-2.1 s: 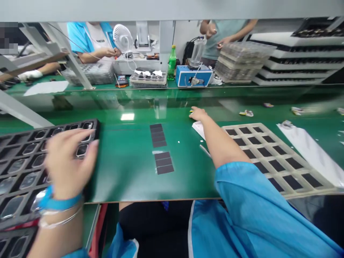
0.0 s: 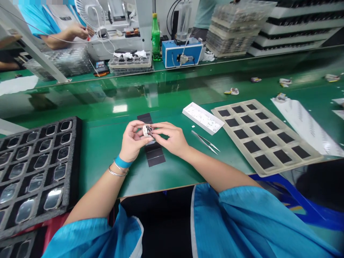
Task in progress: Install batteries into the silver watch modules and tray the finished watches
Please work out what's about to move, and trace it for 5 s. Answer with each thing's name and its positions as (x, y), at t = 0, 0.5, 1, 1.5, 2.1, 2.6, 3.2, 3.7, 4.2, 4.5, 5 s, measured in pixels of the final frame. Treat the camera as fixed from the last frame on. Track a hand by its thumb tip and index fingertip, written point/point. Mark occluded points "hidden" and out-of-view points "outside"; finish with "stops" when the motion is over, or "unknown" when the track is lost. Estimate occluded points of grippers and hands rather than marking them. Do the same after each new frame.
silver watch module with battery: (147, 130) (149, 132) (146, 132) (151, 139) (152, 138) (151, 135) (151, 136) (150, 135) (152, 142) (154, 146) (154, 146)
left hand: (154, 140)/(142, 126) (154, 138)/(143, 125) (145, 134)/(148, 125) (151, 139)/(156, 131) (155, 141)/(154, 129) (154, 140)/(152, 128) (153, 139)/(153, 128) (154, 141)/(151, 127) (152, 136)/(158, 138) (154, 136)/(158, 145) (155, 138)/(159, 143)
right hand: (153, 135)/(149, 136) (155, 134)/(151, 136) (202, 111)/(197, 111) (153, 133)/(150, 133) (157, 134)/(154, 136) (155, 136)/(155, 140) (154, 136)/(153, 135) (155, 136)/(152, 136) stops

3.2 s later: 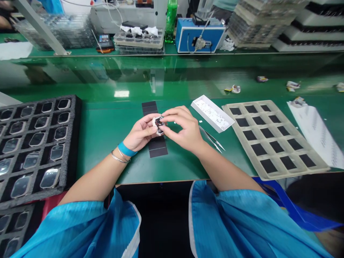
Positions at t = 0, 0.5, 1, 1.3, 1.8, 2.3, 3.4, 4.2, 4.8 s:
silver watch module with battery: (159, 125) (158, 123) (159, 131) (160, 135) (160, 135) (159, 136) (159, 132) (160, 128) (160, 133)
left hand: (160, 128)/(160, 117) (161, 131)/(158, 115) (159, 125)/(164, 128) (160, 125)/(164, 135) (161, 127)/(164, 133) (160, 128)/(163, 134) (157, 133)/(163, 123) (160, 127)/(163, 118) (163, 131)/(163, 126)
right hand: (161, 125)/(160, 124) (162, 125)/(159, 125) (163, 128)/(159, 126) (164, 129)/(159, 127) (162, 128)/(157, 126) (161, 129)/(158, 129) (166, 117)/(157, 113) (167, 127)/(164, 122) (161, 125)/(158, 119)

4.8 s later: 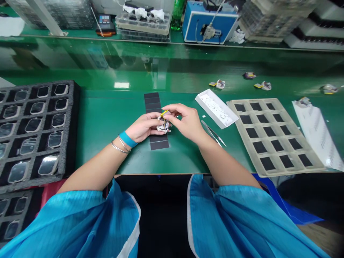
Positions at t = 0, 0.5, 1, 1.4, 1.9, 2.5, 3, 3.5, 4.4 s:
silver watch module with battery: (163, 125) (154, 120) (154, 120) (155, 122) (157, 124) (157, 123) (158, 124) (157, 116) (111, 101)
small black adhesive pad: hidden (166, 127) (164, 124) (161, 120) (156, 126) hidden hidden hidden hidden
left hand: (165, 123)/(166, 119) (157, 118)/(156, 115) (156, 118)/(154, 114) (158, 118)/(156, 115) (160, 120)/(158, 117) (161, 120)/(159, 116) (163, 124)/(161, 117) (158, 115)/(161, 111) (111, 103)/(112, 92)
right hand: (164, 117)/(161, 110) (166, 129)/(164, 128) (165, 126)/(164, 129) (162, 119)/(168, 119) (159, 125)/(165, 119) (159, 122)/(162, 112) (161, 115)/(161, 116) (160, 118)/(155, 119) (160, 116)/(163, 104)

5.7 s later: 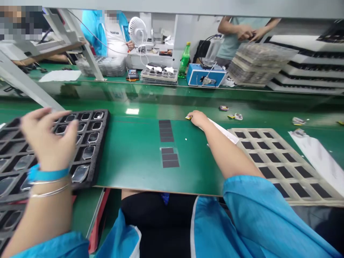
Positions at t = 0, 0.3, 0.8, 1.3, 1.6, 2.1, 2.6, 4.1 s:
silver watch module with battery: (190, 115) (190, 117) (183, 113) (176, 132) (179, 134) (179, 135) (177, 133) (181, 143)
left hand: (89, 123)/(82, 112) (164, 125)/(163, 121) (167, 131)/(165, 126) (177, 139)/(175, 127) (179, 145)/(175, 129) (180, 145)/(173, 131) (173, 135)/(174, 127) (179, 142)/(180, 138)
right hand: (192, 119)/(187, 117) (195, 117)/(188, 116) (181, 117)/(183, 111) (178, 139)/(177, 136) (178, 139)/(174, 139) (179, 139)/(174, 140) (213, 124)/(211, 125) (179, 137)/(175, 137)

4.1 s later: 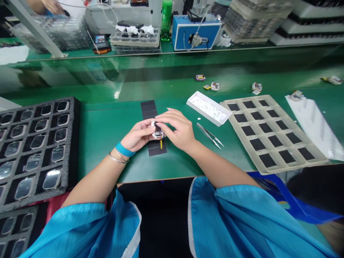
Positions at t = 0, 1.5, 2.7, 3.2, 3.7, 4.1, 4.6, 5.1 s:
silver watch module with battery: (157, 130) (156, 129) (149, 127) (151, 130) (151, 131) (151, 130) (154, 130) (151, 125)
left hand: (158, 128)/(161, 123) (160, 128)/(161, 122) (151, 125)/(149, 122) (156, 127)/(154, 124) (155, 128)/(155, 125) (156, 128)/(155, 123) (159, 130)/(159, 124) (153, 123)/(155, 117)
right hand: (158, 122)/(154, 123) (159, 121)/(152, 118) (157, 130)/(158, 132) (154, 131)/(158, 129) (153, 131)/(158, 128) (155, 129)/(156, 120) (157, 122)/(158, 123) (154, 127)/(152, 128)

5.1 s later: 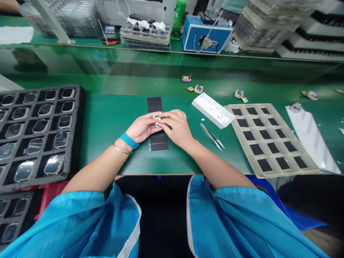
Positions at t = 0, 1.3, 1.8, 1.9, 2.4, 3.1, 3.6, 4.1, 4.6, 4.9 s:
silver watch module with battery: (157, 120) outside hidden hidden hidden hidden hidden hidden hidden hidden
dark watch module: (186, 79) (186, 79) (186, 79) (186, 79) (180, 74) (117, 45) hidden hidden hidden hidden
silver watch module with battery: (199, 89) (199, 89) (199, 89) (199, 89) (199, 89) (199, 89) (199, 89) (199, 89) (195, 84) (192, 81)
left hand: (159, 119)/(162, 113) outside (44, 82)/(37, 75) (91, 78)/(89, 70) (181, 79)/(182, 75) (119, 51)/(126, 47) outside outside (185, 87)/(176, 82) (178, 89)/(177, 84)
right hand: (159, 123)/(157, 124) (159, 120)/(163, 114) (159, 119)/(158, 115) (159, 119)/(158, 116) (159, 120)/(154, 117) (161, 119)/(158, 118) (159, 123)/(159, 121) (159, 123)/(155, 122) (158, 124)/(155, 124) (157, 124)/(153, 124)

